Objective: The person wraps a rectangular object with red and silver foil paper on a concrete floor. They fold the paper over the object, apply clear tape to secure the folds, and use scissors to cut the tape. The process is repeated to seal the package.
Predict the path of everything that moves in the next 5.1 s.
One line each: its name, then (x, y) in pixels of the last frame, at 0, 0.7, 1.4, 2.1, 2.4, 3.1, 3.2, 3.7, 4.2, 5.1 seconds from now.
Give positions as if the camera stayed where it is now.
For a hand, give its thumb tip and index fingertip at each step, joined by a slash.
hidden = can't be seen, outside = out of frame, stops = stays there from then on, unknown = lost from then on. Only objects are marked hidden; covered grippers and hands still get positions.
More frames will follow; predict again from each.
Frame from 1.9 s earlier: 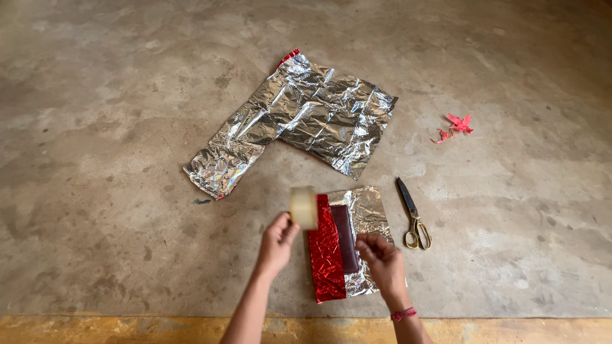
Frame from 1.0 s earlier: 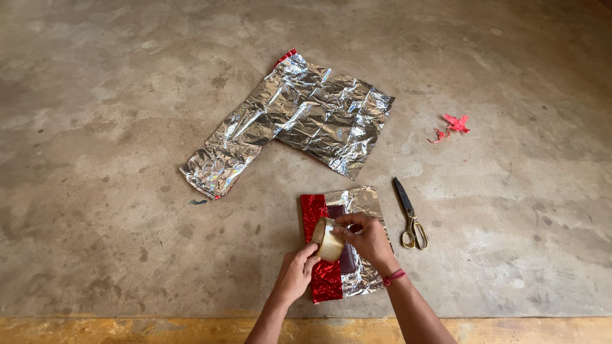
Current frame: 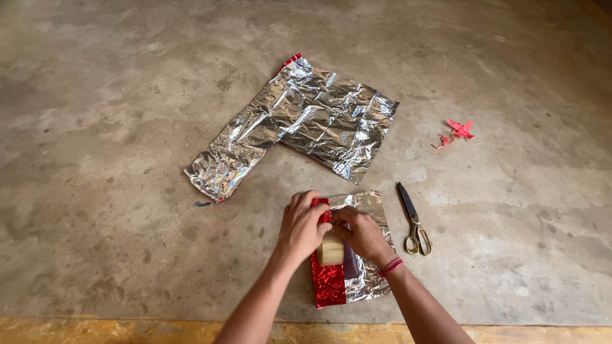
roll of clear tape: (330, 248) (328, 238) (326, 240) (327, 244) (327, 246) (325, 239) (318, 236) (268, 214) stops
gold-handled scissors: (414, 221) (414, 221) (408, 217) (369, 227) (369, 227) (381, 225) (385, 215) (422, 217) stops
left hand: (328, 226)/(323, 208) (322, 223)/(322, 225) (323, 221)/(323, 219) (325, 223)/(323, 222) (325, 223)/(322, 221) (312, 221)/(315, 225) (303, 221)/(306, 224) (246, 208)/(251, 210) (248, 212)/(250, 213) (270, 208)/(268, 204)
right hand: (333, 228)/(331, 219) (373, 213)/(371, 205) (416, 237)/(413, 234) (395, 243)/(392, 229) (395, 242)/(392, 230) (395, 242)/(392, 234) (400, 236)/(399, 230) (422, 240)/(433, 230) (414, 234)/(423, 221) (323, 221)/(316, 223)

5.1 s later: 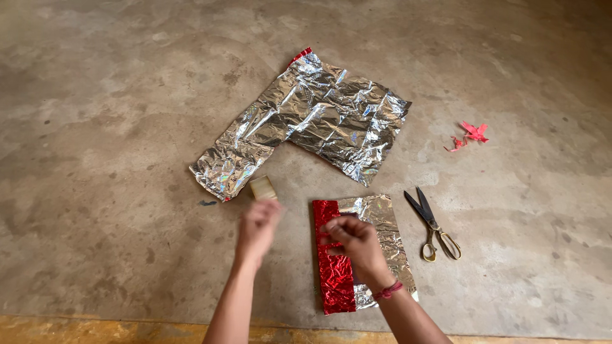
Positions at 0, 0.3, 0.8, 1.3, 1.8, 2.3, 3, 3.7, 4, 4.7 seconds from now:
roll of clear tape: (263, 189) (266, 197) (276, 207) stops
dark maroon rectangular object: (350, 222) (350, 222) (350, 222) (350, 222) (350, 222) (350, 222) (350, 222) (350, 222) (350, 222) (370, 259)
left hand: (279, 211)/(276, 207) (258, 193)/(257, 191) (268, 218)/(258, 209) (344, 287)/(348, 268) (345, 301)/(346, 286) (338, 300)/(346, 279) (340, 300)/(348, 283) (337, 304)/(347, 276) (336, 303)/(345, 284) (340, 278)/(338, 259)
right hand: (334, 228)/(327, 229) (368, 230)/(358, 230) (382, 252)/(373, 251) (378, 255)/(362, 262) (371, 264)/(365, 262) (369, 269)/(360, 274) (368, 275)/(370, 271) (366, 269)/(374, 265) stops

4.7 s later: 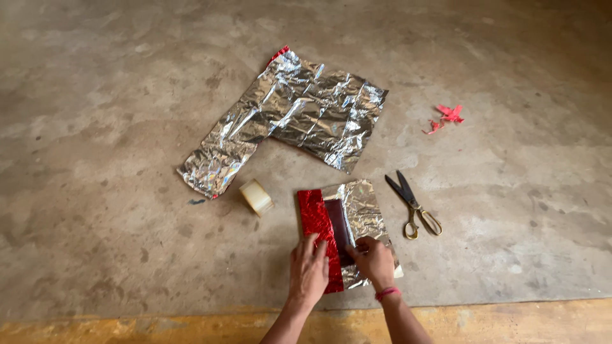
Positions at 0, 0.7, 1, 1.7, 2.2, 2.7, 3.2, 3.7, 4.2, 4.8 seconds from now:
red and silver foil wrapper: (347, 236) (345, 233) (347, 236) (343, 235) (335, 237) (332, 239) (328, 244) stops
left hand: (324, 259)/(321, 242) (335, 251)/(333, 240) (323, 230)/(324, 226) (338, 192)/(339, 191) (326, 190)/(324, 195) (316, 196)/(312, 197) (307, 200)/(304, 205) (303, 201)/(301, 205) (316, 214)/(311, 201) (347, 252)/(319, 215)
right hand: (347, 248)/(357, 243) (381, 226)/(387, 219) (375, 222)/(387, 216) (366, 227)/(363, 213) (374, 258)/(370, 247) (357, 289)/(354, 284) (352, 289)/(342, 275) (352, 290)/(336, 261) (355, 289)/(336, 261) (346, 261)/(340, 253)

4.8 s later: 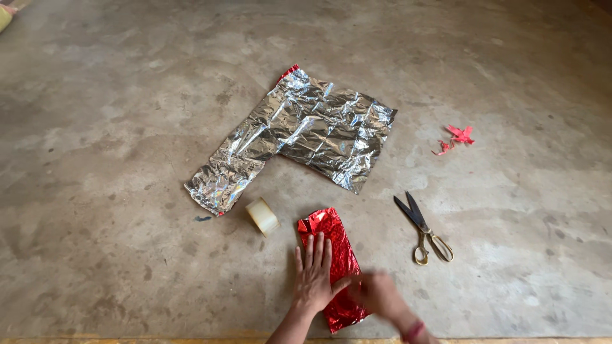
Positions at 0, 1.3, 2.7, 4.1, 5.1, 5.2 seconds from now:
roll of clear tape: (262, 216) (262, 216) (262, 216) (314, 249) stops
red and silver foil wrapper: (334, 268) (336, 263) (316, 265) (314, 270) stops
left hand: (353, 279)/(324, 238) (352, 286)/(328, 238) (284, 241)/(270, 248) (312, 269)/(314, 257) (320, 272)/(321, 263) (319, 275)/(319, 266)
right hand: (353, 288)/(346, 279) (357, 254)/(354, 242) (324, 276)/(319, 253) (330, 253)/(327, 239) (321, 270)/(334, 238) (321, 273)/(333, 241)

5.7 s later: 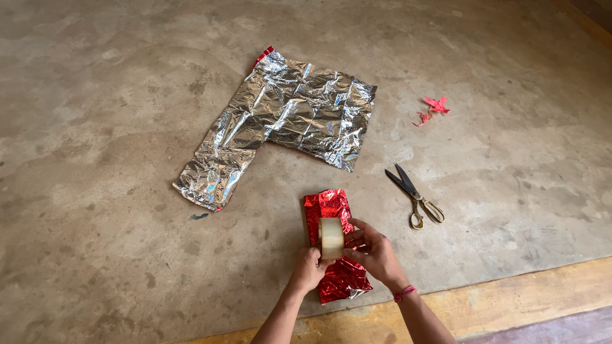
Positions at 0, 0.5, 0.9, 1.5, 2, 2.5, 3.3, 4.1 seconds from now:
left hand: (331, 260)/(332, 261) (331, 257)/(333, 258) (328, 259)/(330, 263) (337, 250)/(333, 238) (334, 239)/(332, 230) (337, 238)/(335, 231) (338, 232)/(334, 223) (327, 216)/(327, 208)
right hand: (346, 252)/(349, 220) (340, 242)/(340, 204) (333, 240)/(330, 217) (338, 235)/(329, 214) (337, 234)/(328, 220) (335, 222)/(335, 213) (342, 215)/(339, 214) (335, 237)/(342, 198)

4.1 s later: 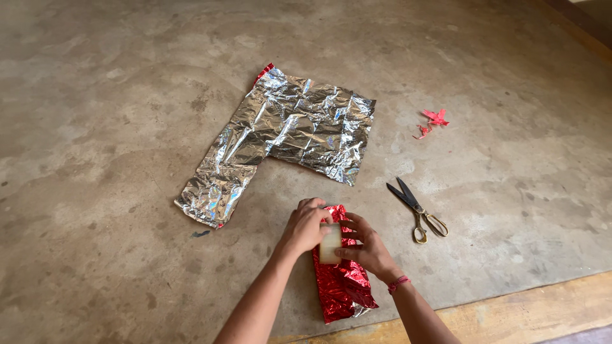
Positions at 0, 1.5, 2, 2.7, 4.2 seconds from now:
gold-handled scissors: (420, 210) (420, 210) (419, 208) (401, 228) (370, 224)
left hand: (328, 232)/(328, 223) (319, 214)/(323, 218) (326, 218)/(322, 215) (327, 219)/(324, 215) (329, 227)/(329, 223)
right hand: (337, 253)/(343, 213) (346, 234)/(345, 211) (423, 228)/(429, 229) (414, 250)/(418, 244) (391, 241)/(388, 223)

